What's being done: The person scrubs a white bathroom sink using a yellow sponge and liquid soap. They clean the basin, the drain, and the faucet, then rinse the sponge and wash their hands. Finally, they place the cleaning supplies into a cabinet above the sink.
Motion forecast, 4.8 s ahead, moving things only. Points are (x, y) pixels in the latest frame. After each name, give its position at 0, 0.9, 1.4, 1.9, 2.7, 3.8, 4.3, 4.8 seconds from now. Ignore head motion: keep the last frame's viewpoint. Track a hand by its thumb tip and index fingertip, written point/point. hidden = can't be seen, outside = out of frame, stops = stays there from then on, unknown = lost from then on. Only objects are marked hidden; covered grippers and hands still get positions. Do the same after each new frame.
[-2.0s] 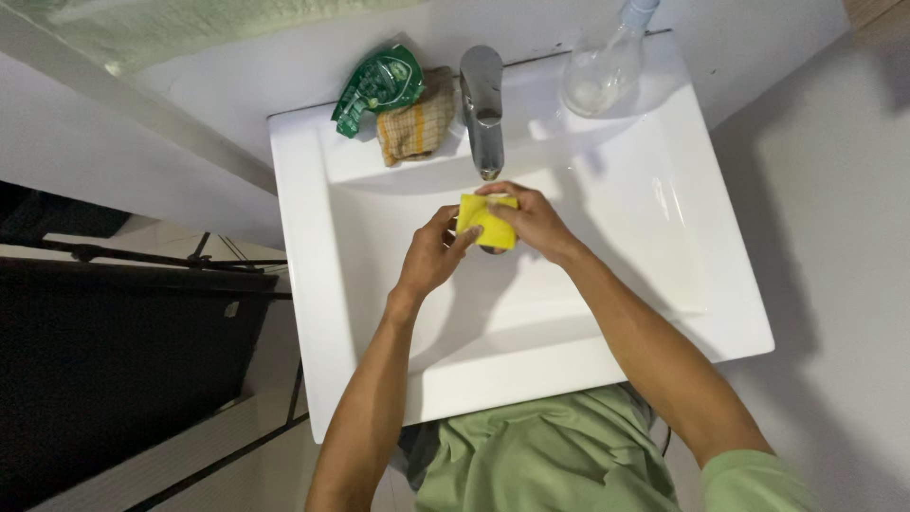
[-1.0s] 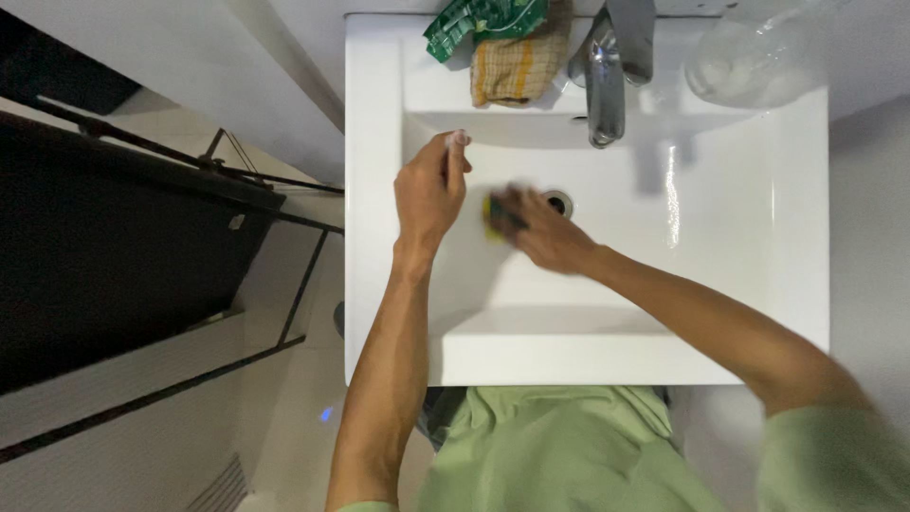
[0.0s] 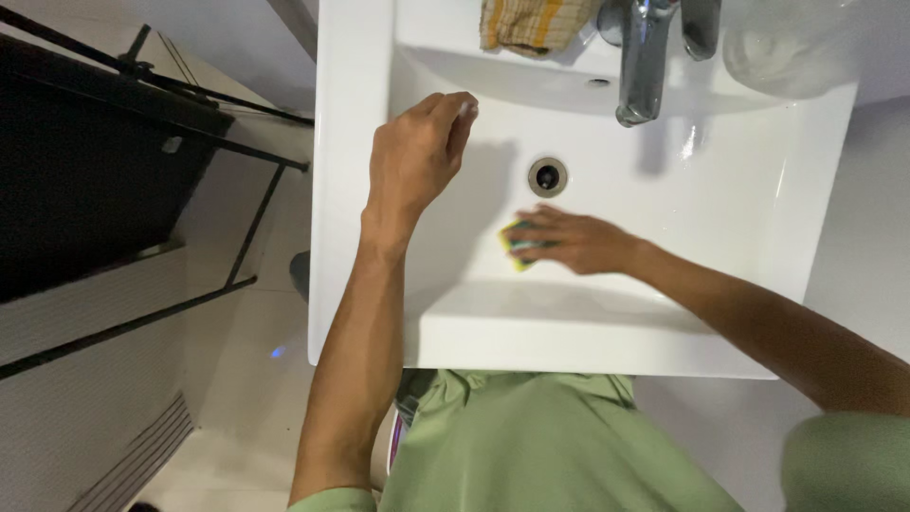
yellow and green sponge: (523, 243) (516, 173) (572, 140) (617, 141) (548, 144) (578, 168) (564, 184) (554, 154)
left hand: (468, 109)/(466, 106) (484, 122)/(483, 122) (488, 139)/(488, 138) (491, 149)/(492, 138) (496, 142)/(499, 132) (491, 141)/(493, 130) (493, 153)/(502, 143) (515, 202)/(527, 147)
right hand: (545, 255)/(512, 252) (535, 189)/(510, 181) (587, 167)/(553, 155) (612, 167)/(595, 145) (553, 173)/(534, 141) (590, 195)/(564, 173) (579, 208)/(556, 200) (582, 180)/(551, 161)

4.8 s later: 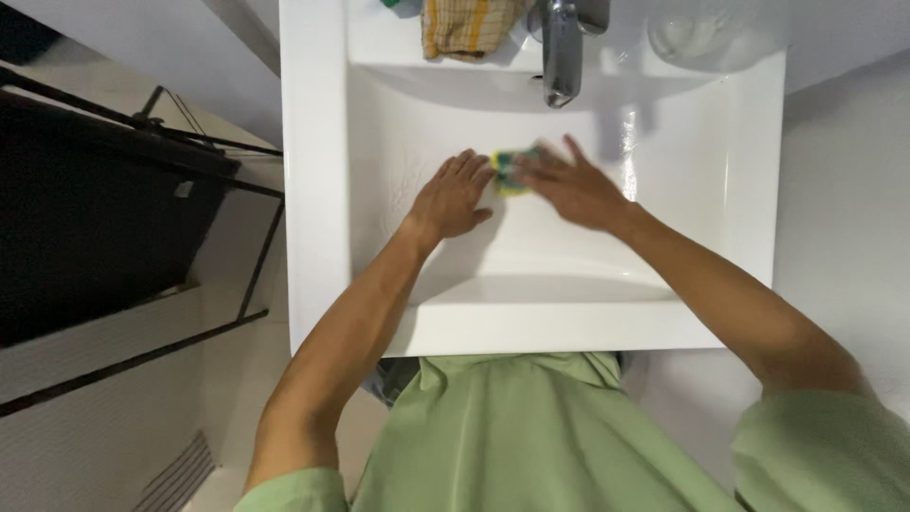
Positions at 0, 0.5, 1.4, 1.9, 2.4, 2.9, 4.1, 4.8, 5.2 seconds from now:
yellow and green sponge: (516, 171) (524, 197) (623, 177) (641, 213) (648, 251) (647, 258) (498, 179) hidden hidden
left hand: (487, 216)/(491, 167) (531, 224)/(537, 180) (634, 192)/(629, 148) (659, 228)/(666, 191) (642, 274)/(662, 236) (654, 263)/(670, 228) (417, 154)/(423, 134) (402, 78)/(402, 77) (337, 57)/(379, 72)
right hand: (544, 190)/(514, 177) (609, 138)/(600, 131) (634, 95)/(629, 89) (642, 94)/(638, 85) (666, 82)/(657, 78) (653, 88)/(643, 84) (441, 185)/(432, 144) (420, 219)/(407, 180) (420, 174)/(397, 149)

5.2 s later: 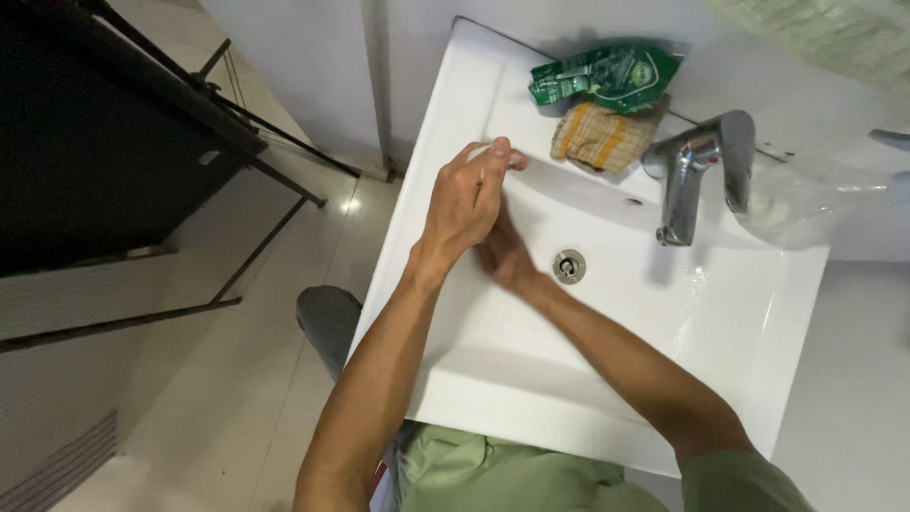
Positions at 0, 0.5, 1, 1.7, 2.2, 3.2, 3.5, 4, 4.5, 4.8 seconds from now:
yellow and green sponge: hidden (495, 200) (522, 246) (493, 277) (488, 267) (524, 223) (507, 184) (516, 170) (531, 169) (570, 198)
left hand: (502, 146)/(518, 164) (501, 147)/(518, 166) (503, 155)/(517, 176) (523, 209)/(511, 206) (508, 219)/(514, 209) (527, 216)/(518, 231) (499, 173)/(506, 178) (517, 174)/(515, 179) (538, 171)/(526, 172) (559, 194)/(548, 189)
right hand: (478, 239)/(470, 211) (486, 229)/(500, 190) (541, 265)/(512, 238) (490, 299)/(488, 256) (493, 286)/(475, 259) (542, 215)/(537, 205) (532, 180)/(520, 177) (533, 194)/(529, 183) (541, 194)/(533, 186) (568, 205)/(559, 200)

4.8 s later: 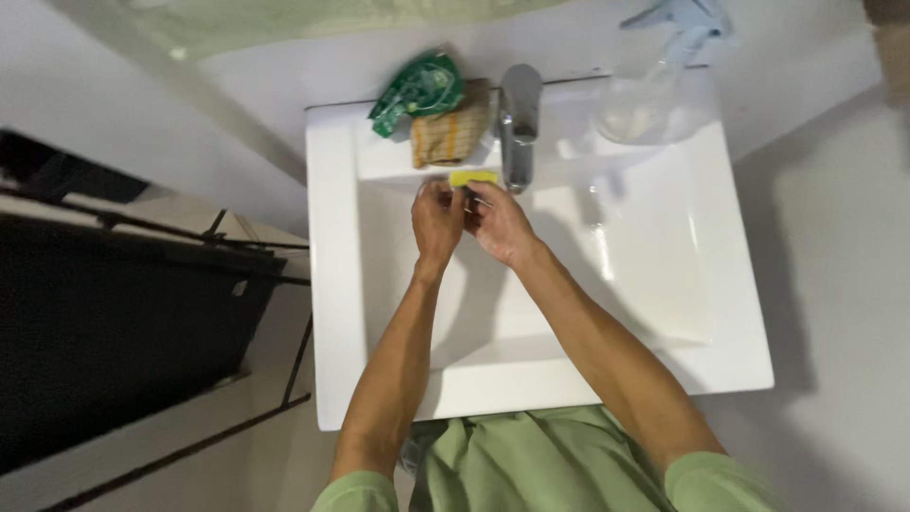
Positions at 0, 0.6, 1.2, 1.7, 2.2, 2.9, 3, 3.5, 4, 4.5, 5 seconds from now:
yellow and green sponge: (473, 182) (461, 182) (500, 170) (564, 154) (583, 151) (550, 171) (561, 166) (500, 174) (573, 172) (568, 180) (552, 162)
left hand: (457, 186)/(450, 187) (447, 200)/(445, 196) (449, 202)/(447, 196) (439, 196)/(440, 188) (454, 200)/(454, 195) (469, 214)/(470, 207) (467, 216)/(467, 209) (474, 234)/(474, 228) (452, 242)/(454, 235) (457, 243)/(457, 240) (462, 244)/(463, 241)
right hand: (478, 188)/(470, 189) (470, 185)/(479, 184) (505, 177)/(522, 171) (570, 154)/(580, 155) (587, 154)/(606, 154) (558, 165)/(568, 165) (577, 158)/(585, 156) (504, 181)/(522, 176) (585, 172)/(587, 169) (576, 171)/(575, 175) (555, 161)/(569, 155)

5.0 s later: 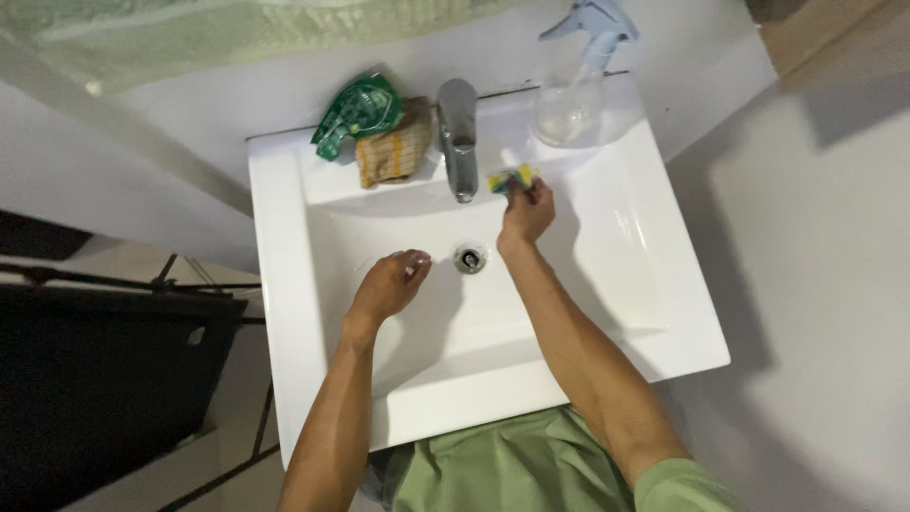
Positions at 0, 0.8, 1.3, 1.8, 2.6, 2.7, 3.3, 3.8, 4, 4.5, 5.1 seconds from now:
yellow and green sponge: (512, 179) (498, 135) (491, 115) (498, 121) (483, 123) (477, 151) (472, 134) (476, 141) (469, 129) (452, 98) (453, 102)
left hand: (428, 264)/(429, 261) (429, 265)/(425, 253) (434, 272)/(431, 259) (429, 263)/(431, 258) (433, 261)/(437, 256) (437, 262)/(441, 256) (442, 255)/(447, 248) (445, 260)/(448, 255) (443, 256)/(447, 251) (432, 238)/(436, 230) (430, 241)/(432, 233)
right hand: (514, 178)/(528, 172) (497, 175)/(487, 141) (492, 143)/(484, 116) (487, 148)/(486, 133) (485, 156)/(467, 140) (486, 185)/(467, 162) (483, 127)/(474, 115) (484, 125)/(476, 106) (481, 123)/(465, 100) (454, 113)/(446, 97) (425, 136)/(421, 135)

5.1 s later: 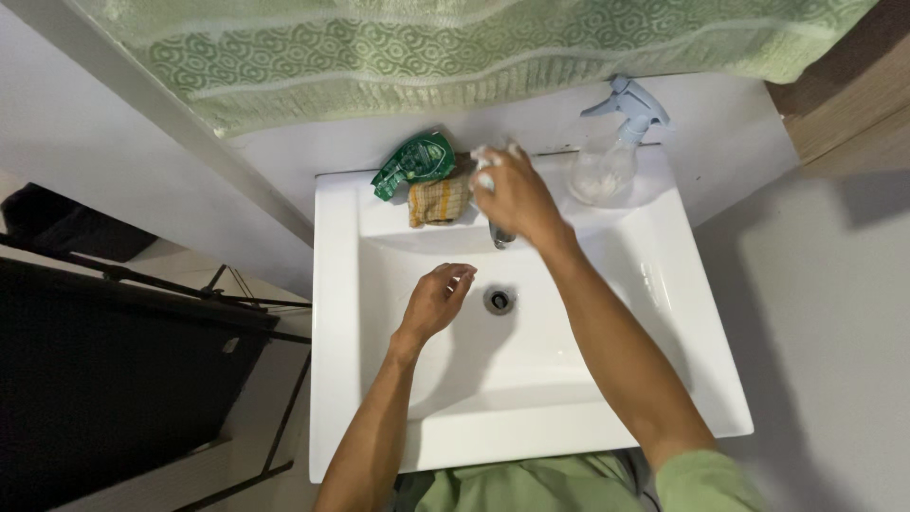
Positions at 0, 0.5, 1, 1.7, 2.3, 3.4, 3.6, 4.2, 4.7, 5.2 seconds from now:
yellow and green sponge: (508, 158) (508, 162) (506, 179) (503, 205) (504, 189) (513, 198) (511, 182) (505, 180) (500, 197) (496, 188)
left hand: (470, 277)/(472, 270) (475, 282)/(476, 278) (473, 288)/(476, 282) (475, 291)/(477, 286) (476, 295)/(480, 290) (477, 296)/(481, 291) (477, 295)/(479, 292) (473, 297)/(476, 294) (474, 298)/(477, 294) (470, 253)/(475, 245)
right hand: (481, 185)/(477, 184) (509, 152)/(490, 150) (470, 191)/(453, 187) (474, 204)/(487, 205) (475, 183)/(482, 183) (484, 190)/(492, 191) (479, 174)/(489, 174) (475, 175)/(482, 168) (496, 194)/(487, 205) (499, 193)/(503, 157)

